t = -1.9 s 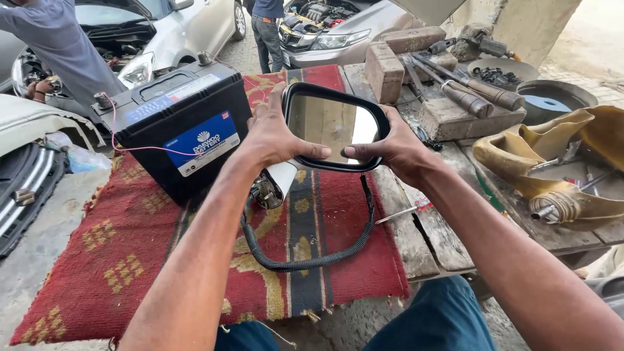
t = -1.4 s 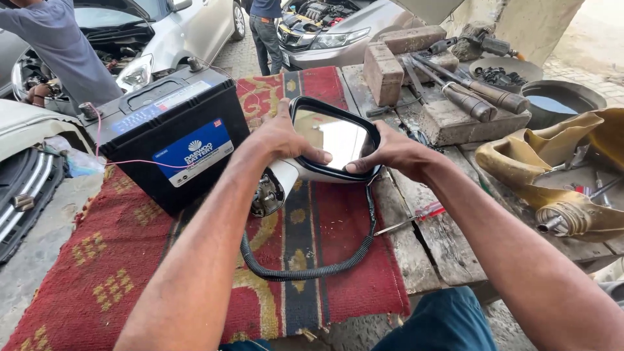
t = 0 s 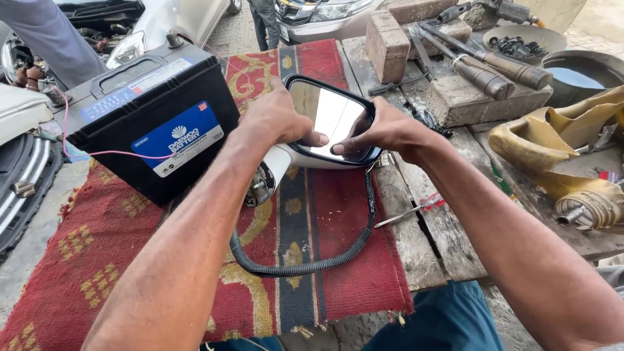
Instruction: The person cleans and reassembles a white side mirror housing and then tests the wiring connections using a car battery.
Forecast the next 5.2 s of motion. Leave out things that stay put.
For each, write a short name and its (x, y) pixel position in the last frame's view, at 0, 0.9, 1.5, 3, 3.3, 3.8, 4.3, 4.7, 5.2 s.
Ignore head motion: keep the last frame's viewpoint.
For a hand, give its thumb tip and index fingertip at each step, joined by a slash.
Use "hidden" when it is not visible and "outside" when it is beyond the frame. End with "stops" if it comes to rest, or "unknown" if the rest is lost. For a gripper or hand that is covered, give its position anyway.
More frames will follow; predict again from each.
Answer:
white car side mirror: (322, 129) (317, 91) (317, 92) (315, 89) (316, 90) (312, 90) stops
black wiring harness with white plug: (314, 267) (312, 250) (313, 243) stops
left hand: (327, 142)/(276, 92) (315, 126)/(256, 43) (322, 121)/(257, 38) (317, 117)/(253, 40) (320, 117)/(254, 40) (320, 120)/(250, 38) (315, 113)/(250, 39) stops
right hand: (333, 150)/(361, 119) (336, 113)/(365, 72) (330, 117)/(367, 62) (327, 121)/(364, 53) (326, 122)/(362, 55) (329, 113)/(367, 57) (311, 117)/(349, 40) (321, 113)/(358, 42) (322, 119)/(360, 52)

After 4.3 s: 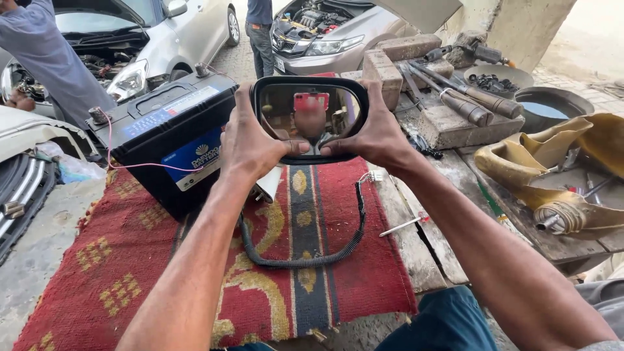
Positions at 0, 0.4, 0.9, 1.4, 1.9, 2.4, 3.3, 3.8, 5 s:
white car side mirror: (307, 123) (306, 123) (306, 125) (308, 125) (311, 126) (314, 132) (306, 169) (307, 162) (306, 150)
black wiring harness with white plug: (312, 262) (312, 260) (308, 262) (310, 261) (310, 260) (307, 269) (304, 292) (306, 285) (298, 266)
left hand: (312, 146)/(255, 82) (316, 148)/(250, 81) (314, 146)/(254, 83) (315, 148)/(255, 82) (321, 151)/(260, 82) (278, 90)/(272, 92) (272, 112)/(262, 129) (297, 134)/(266, 129) (312, 174)/(271, 109)
right hand: (308, 149)/(341, 85) (317, 146)/(349, 87) (318, 151)/(351, 94) (313, 150)/(349, 93) (314, 151)/(349, 95) (339, 115)/(352, 115) (309, 139)/(325, 152) (332, 177)/(332, 120) (316, 177)/(330, 132)

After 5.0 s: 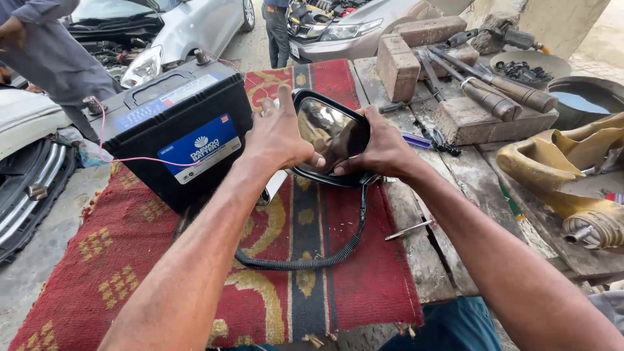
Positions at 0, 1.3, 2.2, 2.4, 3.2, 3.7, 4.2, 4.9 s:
white car side mirror: (324, 141) (324, 140) (325, 137) (326, 133) (324, 128) stops
black wiring harness with white plug: (312, 264) (314, 252) stops
left hand: (330, 168)/(288, 96) (316, 155)/(288, 94) (323, 162)/(289, 91) (324, 155)/(290, 79) (329, 157)/(281, 83) (323, 149)/(280, 87) (316, 151)/(281, 90) (322, 151)/(281, 85)
right hand: (333, 171)/(350, 123) (334, 176)/(354, 121) (334, 173)/(353, 111) (331, 172)/(368, 110) (333, 166)/(356, 115) (329, 161)/(354, 117) (337, 160)/(360, 117) (329, 159)/(352, 117)

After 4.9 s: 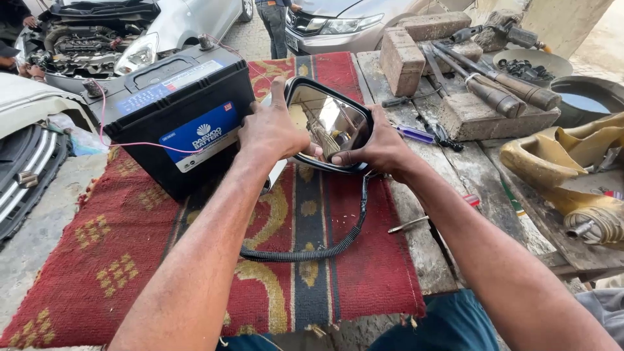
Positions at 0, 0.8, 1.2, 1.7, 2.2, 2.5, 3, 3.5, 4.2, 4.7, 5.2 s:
white car side mirror: (322, 128) (318, 132) (317, 132) (320, 133) (317, 138) (321, 142) (330, 145) (333, 126) (323, 117) (323, 141) (328, 156)
black wiring harness with white plug: (314, 255) (307, 262) (311, 267) (318, 271) (323, 284) (323, 292) (333, 293) (409, 265) (312, 285) (401, 286) (430, 310)
left hand: (322, 152)/(280, 82) (321, 143)/(273, 93) (295, 108)/(270, 97) (312, 109)/(273, 96) (311, 105)/(277, 100) (295, 103)/(279, 118) (289, 112)/(298, 160) (295, 125)/(291, 137) (265, 112)/(305, 125) (234, 94)/(284, 93) (272, 120)/(278, 137)
right hand: (329, 160)/(352, 117) (333, 153)/(362, 94) (334, 139)/(356, 98) (331, 140)/(354, 97) (327, 168)/(350, 99) (346, 172)/(353, 106) (342, 98)/(369, 80) (361, 91)/(387, 50) (297, 183)/(324, 115) (349, 178)/(349, 95) (354, 149)/(360, 113)

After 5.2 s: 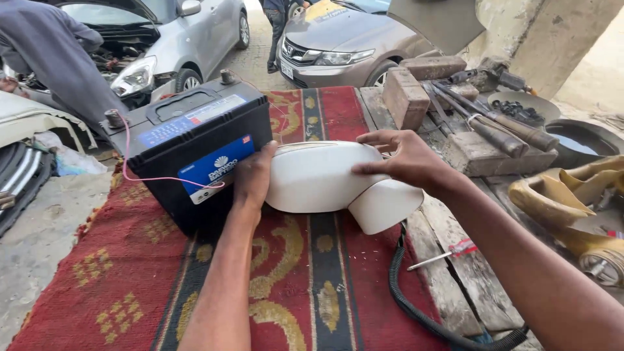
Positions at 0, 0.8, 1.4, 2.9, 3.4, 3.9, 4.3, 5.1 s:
white car side mirror: (330, 179) (327, 183) (298, 198) (303, 192) stops
black wiring harness with white plug: (429, 327) (433, 320) (433, 320) (423, 234) (444, 178) (308, 251) stops
thin pink test wire: (273, 105) (273, 105) (273, 105) hidden hidden (274, 96) (272, 96) (301, 71)
left hand: (275, 145)/(280, 160) (278, 152)/(284, 176) (295, 148)/(284, 155) (308, 94)/(318, 101) (303, 110)/(297, 92) (278, 113)/(271, 84) (289, 116)/(281, 105) (297, 127)/(293, 109)
right hand: (354, 174)/(358, 141) (385, 134)/(366, 167) (346, 213)/(319, 168) (324, 84)/(332, 75) (333, 84)/(326, 82) (297, 138)/(295, 137) (288, 149)/(284, 146) (337, 98)/(332, 90)

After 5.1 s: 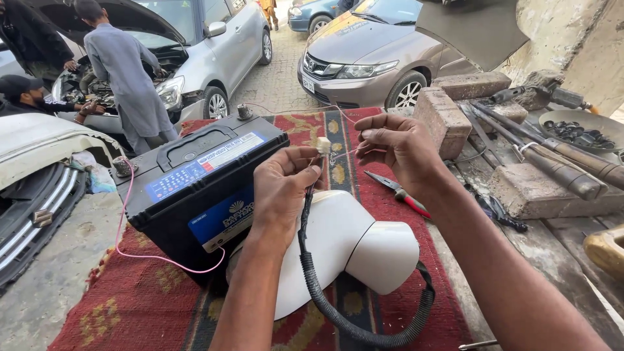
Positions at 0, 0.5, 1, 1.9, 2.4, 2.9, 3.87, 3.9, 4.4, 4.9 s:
black wiring harness with white plug: (333, 318) (331, 318) (320, 317) (331, 319) (344, 322) (344, 321) (335, 317) stops
thin pink test wire: (327, 107) (327, 102) (320, 107) (319, 116) (317, 119) (315, 118) (311, 124) (311, 124) (305, 135) (309, 129)
left hand: (322, 170)/(318, 149) (328, 168)/(321, 156) (338, 175)/(331, 163) (334, 170)/(329, 160) (332, 174)/(327, 150) (330, 171)/(322, 146) (334, 174)/(325, 154) (333, 173)/(325, 154) (335, 173)/(327, 154) (325, 171)/(322, 154)
right hand: (365, 135)/(359, 126) (365, 130)/(360, 120) (350, 138)/(346, 127) (341, 136)/(342, 146) (353, 140)/(351, 153) (356, 142)/(353, 155) (346, 149)/(337, 142) (344, 153)/(335, 146) (347, 160)/(336, 156) (344, 161)/(333, 157)

